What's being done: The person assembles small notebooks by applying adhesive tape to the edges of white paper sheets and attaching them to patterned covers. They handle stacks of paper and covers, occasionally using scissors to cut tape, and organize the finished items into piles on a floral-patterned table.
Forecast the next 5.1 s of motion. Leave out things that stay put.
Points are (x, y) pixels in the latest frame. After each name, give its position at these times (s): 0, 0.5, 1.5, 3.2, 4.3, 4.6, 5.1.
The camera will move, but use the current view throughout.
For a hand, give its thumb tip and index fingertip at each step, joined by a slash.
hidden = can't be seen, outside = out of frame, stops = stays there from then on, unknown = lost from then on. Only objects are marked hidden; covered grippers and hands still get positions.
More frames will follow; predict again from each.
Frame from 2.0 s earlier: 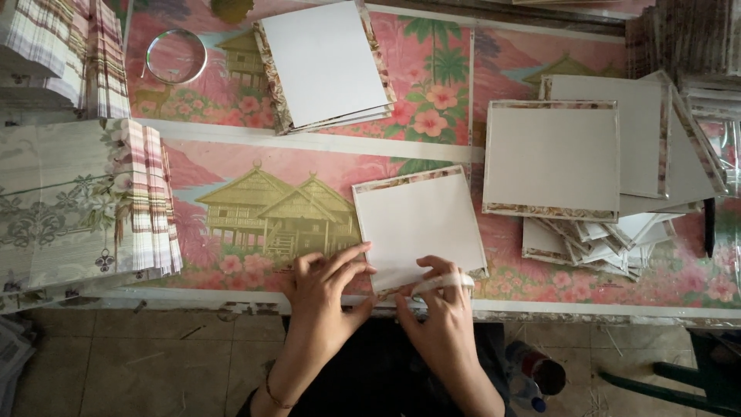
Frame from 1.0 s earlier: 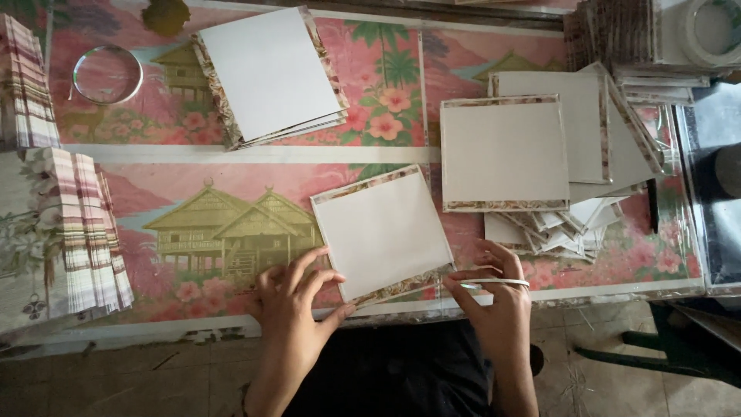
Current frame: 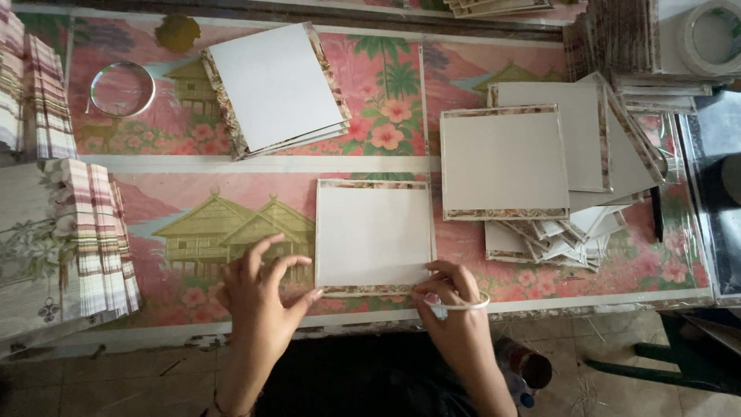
white card with floral border: (374, 236) (375, 234) (375, 234) (622, 158) stops
thin, nearly used-up tape roll: (459, 301) (466, 303) (474, 325) (502, 402) hidden hidden hidden
thin empty tape ring: (122, 90) (122, 90) (122, 90) hidden (307, 201) (454, 352) hidden
left hand: (323, 296)/(310, 268) (407, 291)/(415, 267) (428, 292)/(414, 264) unknown
right hand: (418, 292)/(422, 290) (428, 298)/(435, 271) (438, 302)/(441, 302) (561, 358)/(557, 364) (483, 355)/(480, 351) (469, 375)/(446, 330) unknown

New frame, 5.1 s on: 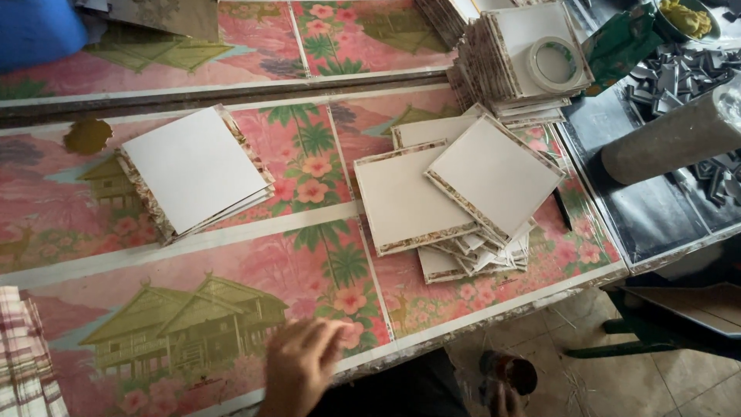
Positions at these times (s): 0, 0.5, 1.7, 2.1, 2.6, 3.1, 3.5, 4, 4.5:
white card with floral border: (494, 180) (494, 180) (494, 180) (486, 177) (471, 184) (420, 225) (368, 327) (389, 338) (413, 374)
stack of white floral-edged cards: (454, 198) (454, 198) (454, 198) (454, 198) (445, 200) (408, 244) (337, 339) (354, 348) (396, 359)
white tape roll: (556, 64) (556, 64) (366, 205) (152, 318) (140, 325) stops
left hand: (348, 331)/(346, 330) (326, 332)/(319, 336) (329, 321)/(299, 254) (121, 298)/(129, 271) (373, 211)/(346, 233) (387, 261)/(372, 246) (297, 379)/(253, 344) (298, 379)/(265, 333) (350, 383)/(288, 313)

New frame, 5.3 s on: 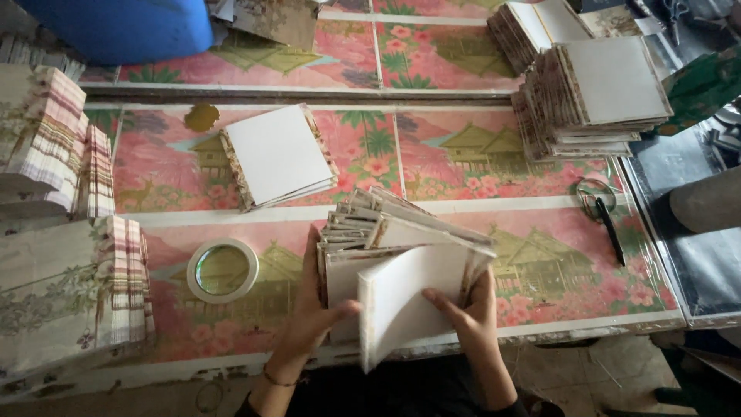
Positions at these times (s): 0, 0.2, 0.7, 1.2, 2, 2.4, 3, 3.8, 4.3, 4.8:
stack of white floral-edged cards: (399, 276) (407, 269) (405, 282) (395, 275) (395, 289) (396, 304) (392, 286) (490, 121) (500, 115) (488, 121)
left hand: (355, 303)/(312, 230) (375, 318)/(312, 214) (369, 305)/(334, 230) (354, 309)/(338, 264) (377, 310)/(356, 279) (374, 335)/(353, 258) (355, 312)/(327, 281) (484, 119)/(449, 129) (491, 90)/(453, 115) (340, 219)/(331, 201)
right hand: (429, 291)/(456, 266) (442, 302)/(460, 283) (432, 312)/(464, 272) (438, 328)/(494, 256) (387, 343)/(394, 266) (418, 341)/(447, 262) (418, 310)/(429, 290) (519, 262)/(520, 260) stops

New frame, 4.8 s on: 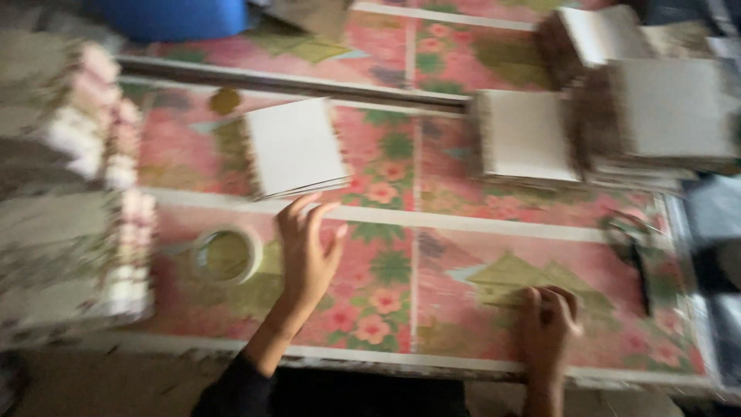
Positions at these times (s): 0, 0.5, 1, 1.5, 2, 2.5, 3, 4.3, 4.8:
white tape roll: (226, 255) (317, 286) (354, 342) (339, 346) (269, 304) (198, 234) stops
white tape roll: hidden hidden (366, 342) (357, 346) (359, 350) (361, 340) (363, 348) (377, 348) (378, 353)
left hand: (343, 226)/(336, 206) (306, 313)/(311, 310) (348, 388)/(356, 371) (335, 383)/(328, 374) (252, 299)/(266, 302) (353, 369)/(361, 347) (351, 385)/(354, 368) (362, 387)/(346, 365) (357, 364)/(342, 347)
right hand: (533, 292)/(532, 295) (458, 317)/(461, 306) (357, 375)/(358, 369) (339, 374)/(347, 373) (376, 370)/(374, 368) (365, 367)/(367, 359) (360, 376)/(365, 368) (358, 375)/(365, 370) (369, 373)/(372, 375)

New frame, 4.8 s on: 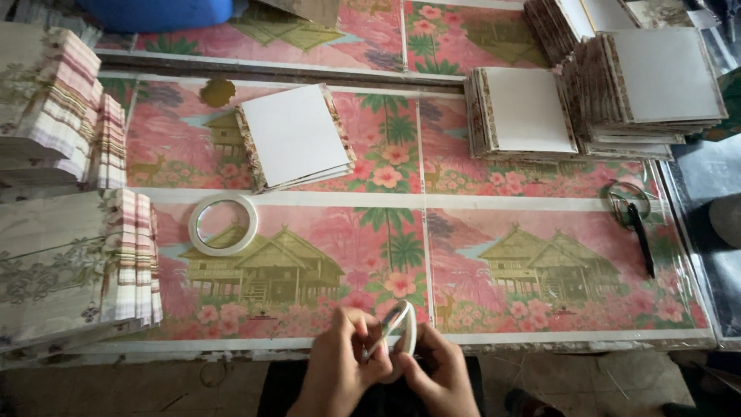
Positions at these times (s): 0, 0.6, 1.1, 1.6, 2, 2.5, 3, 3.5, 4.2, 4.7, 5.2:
white tape roll: (388, 330) (232, 203) (241, 200) (220, 207) stops
white tape roll: (405, 334) (493, 301) (454, 310) (442, 305) (412, 324) (418, 344) (411, 345) (409, 342) (409, 320) (426, 317) (471, 382)
left hand: (383, 348)/(366, 332) (219, 224)/(171, 206) (315, 192)/(292, 161) (231, 238)/(213, 213) (392, 304)/(394, 300) (410, 341)/(419, 329) (425, 367)/(422, 347) (409, 369)/(410, 346) (409, 338)/(416, 319) (383, 332)/(400, 309) (437, 383)/(447, 393)
right hand: (399, 354)/(401, 357) (519, 323)/(507, 306) (497, 312)/(473, 327) (474, 319)/(445, 302) (448, 341)/(425, 345) (437, 355)/(413, 370) (431, 373)/(409, 381) (418, 374)/(399, 363) (410, 343)/(398, 355) (424, 353)/(406, 335) (517, 367)/(448, 308)

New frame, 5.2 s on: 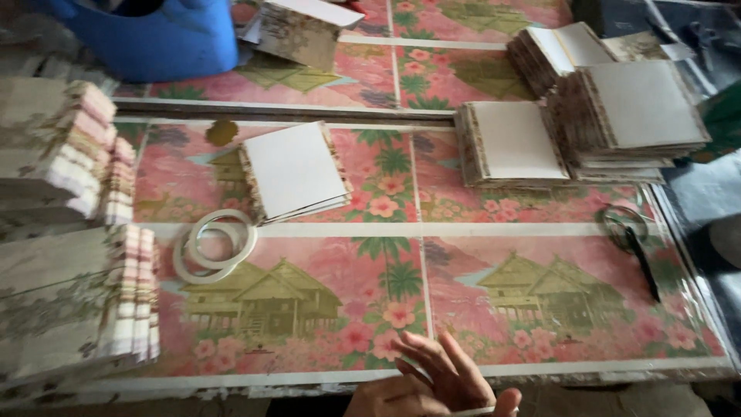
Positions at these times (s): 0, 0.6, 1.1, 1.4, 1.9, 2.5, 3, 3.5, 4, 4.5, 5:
white tape roll: (469, 410) (451, 387) (493, 384) (514, 410) (435, 390) (435, 386) (521, 363) (512, 364) (458, 406) outside (454, 408)
white card with floral border: (294, 169) (294, 169) (352, 232) (398, 284) (395, 289) (394, 288) (395, 287) (396, 288) (407, 289) stops
left hand: (435, 413)/outside (401, 367)/(401, 354) (371, 308)/(364, 263) (400, 355)/(404, 329) (359, 342)/(356, 325) (359, 355)/(356, 326) (359, 352)/(353, 329) (357, 353)/(353, 331) (355, 314)/(347, 290) (384, 358)/(382, 335) (382, 366)/(382, 348)
right hand: (516, 392)/(443, 332) (423, 371)/(419, 369) (467, 353)/(462, 346) (467, 355)/(466, 356) (378, 351)/(383, 352) (379, 348)/(383, 348) (461, 333)/(464, 331) (457, 329)/(461, 326) (414, 364)/(420, 363) (387, 402)/(393, 362) (399, 368)/(400, 371)

